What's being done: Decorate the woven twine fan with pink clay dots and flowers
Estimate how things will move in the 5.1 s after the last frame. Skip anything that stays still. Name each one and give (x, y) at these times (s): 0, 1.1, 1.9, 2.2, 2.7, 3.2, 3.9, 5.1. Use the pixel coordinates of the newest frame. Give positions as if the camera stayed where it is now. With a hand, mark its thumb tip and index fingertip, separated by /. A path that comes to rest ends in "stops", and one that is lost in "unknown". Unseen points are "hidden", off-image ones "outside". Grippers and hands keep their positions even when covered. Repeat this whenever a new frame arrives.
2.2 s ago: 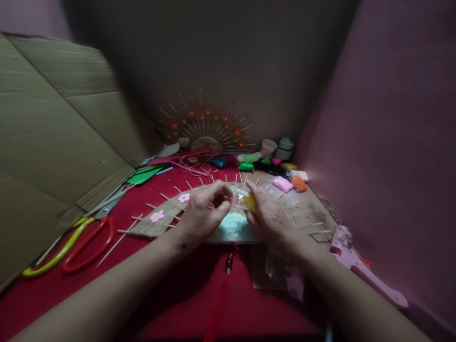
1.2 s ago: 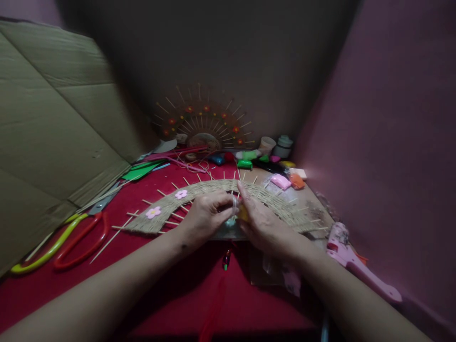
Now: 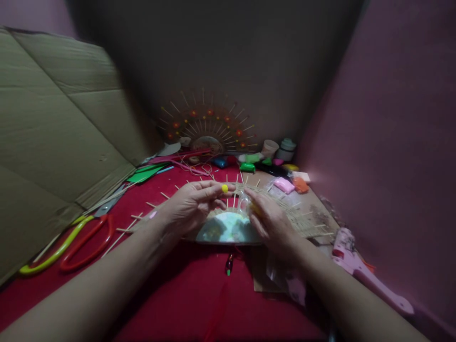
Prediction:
left hand: (227, 189)/(231, 190) (227, 192)/(223, 195) (194, 163)/(196, 160) (191, 161)/(191, 168) (188, 183)/(186, 183) (186, 194)/(186, 195) (188, 196)/(188, 202) (186, 196)/(186, 201)

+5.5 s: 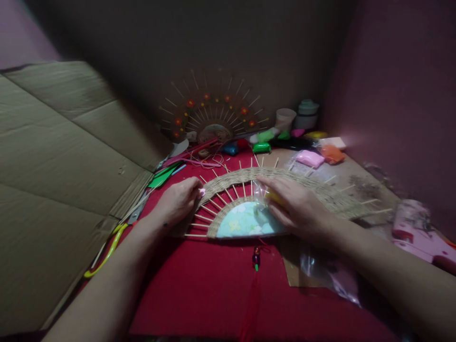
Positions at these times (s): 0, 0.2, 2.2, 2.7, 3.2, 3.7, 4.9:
small plastic bag of yellow clay: (268, 194) (268, 194) (269, 195) (269, 195) (270, 195) (270, 194) (295, 135)
right hand: (271, 198)/(255, 181) (272, 198)/(256, 181) (272, 199)/(255, 182) (271, 199)/(255, 181) (271, 199)/(257, 181) (271, 201)/(256, 175) (290, 140)/(293, 133)

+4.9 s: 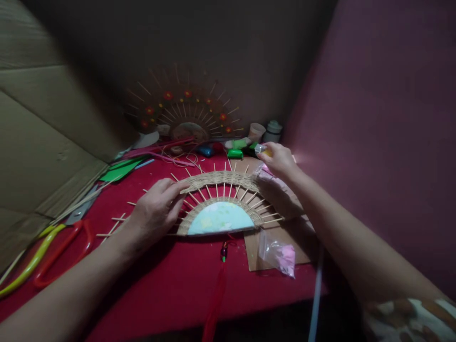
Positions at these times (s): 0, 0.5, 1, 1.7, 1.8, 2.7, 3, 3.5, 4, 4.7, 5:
small plastic bag of yellow clay: (264, 150) (252, 161) stops
clear zip bag of pink clay: (279, 255) (279, 255) (279, 255) (246, 233) (236, 226) (223, 224) (220, 221) (211, 212) (210, 209) (200, 198) (205, 214)
left hand: (183, 196)/(191, 186) (161, 179)/(164, 175) unknown
right hand: (260, 154)/(262, 149) (251, 161)/(254, 158) (283, 257)/(276, 240) (258, 238)/(253, 234) (247, 233)/(243, 227) (238, 224)/(234, 227) (233, 222)/(224, 218) (215, 208)/(216, 204) (217, 213)/(219, 225) (230, 194)/(228, 190) (220, 194)/(219, 195)

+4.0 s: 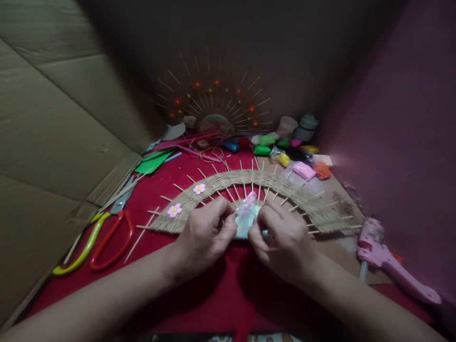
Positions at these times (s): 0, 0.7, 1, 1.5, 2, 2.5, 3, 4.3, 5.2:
clear zip bag of pink clay: (246, 215) (236, 201) (242, 220) (240, 226) (239, 225) (236, 224) (244, 216) stops
left hand: (234, 218)/(237, 220) (234, 204)/(238, 204) (242, 214)/(242, 210) (241, 215)/(246, 216) (242, 214)/(244, 217) (236, 212)/(239, 212) (238, 211)/(220, 209) (233, 214)/(237, 218) (240, 219)/(245, 217)
right hand: (256, 220)/(257, 233) (272, 202)/(269, 197) (260, 201)/(258, 201) (254, 215)/(253, 209) (252, 212)/(254, 208) (243, 229)/(243, 217) (254, 204)/(253, 204) (258, 215)/(252, 199) (255, 218)/(251, 189)

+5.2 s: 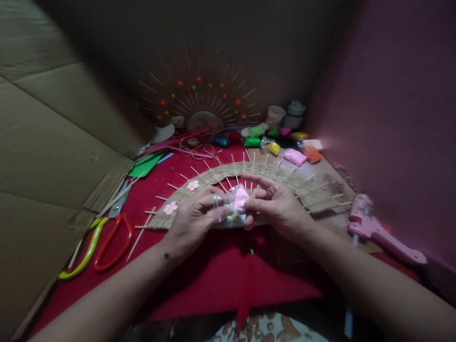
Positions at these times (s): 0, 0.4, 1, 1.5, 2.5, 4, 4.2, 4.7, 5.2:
left hand: (231, 208)/(236, 205) (229, 205)/(232, 207) (224, 202)/(232, 197) (224, 203)/(233, 197) (227, 208)/(235, 201) (229, 204)/(235, 196) (229, 207)/(237, 198) (233, 211)/(239, 206) (233, 212)/(240, 206)
right hand: (243, 204)/(240, 179) (241, 211)/(239, 181) (244, 203)/(243, 177) (245, 204)/(243, 177) (243, 207)/(242, 181) (241, 211)/(240, 182) (239, 216)/(239, 182) (238, 210)/(235, 185) (240, 217)/(230, 186)

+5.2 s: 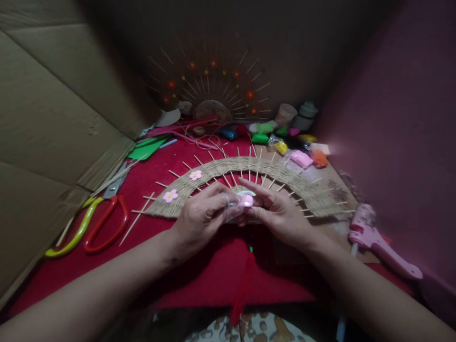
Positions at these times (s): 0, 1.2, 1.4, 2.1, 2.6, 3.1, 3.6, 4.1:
clear zip bag of pink clay: (239, 205) (237, 203) (237, 201) (242, 197) (249, 188) (251, 186) (258, 181) (288, 160)
small pinch of pink clay: hidden hidden hidden (219, 180) (217, 179) (204, 171) (215, 178) (214, 178)
left hand: (238, 207)/(246, 201) (238, 207)/(241, 208) (237, 206)/(243, 204) (224, 184)/(222, 186) (222, 180)/(221, 182) (218, 176)/(205, 177) (223, 180)/(223, 176) (223, 178)/(219, 179)
right hand: (244, 212)/(236, 180) (246, 211)/(238, 176) (250, 210)/(236, 181) (251, 195)/(249, 184) (257, 186)/(255, 179) (259, 185)/(257, 179) (265, 181)/(264, 173) (296, 162)/(295, 153)

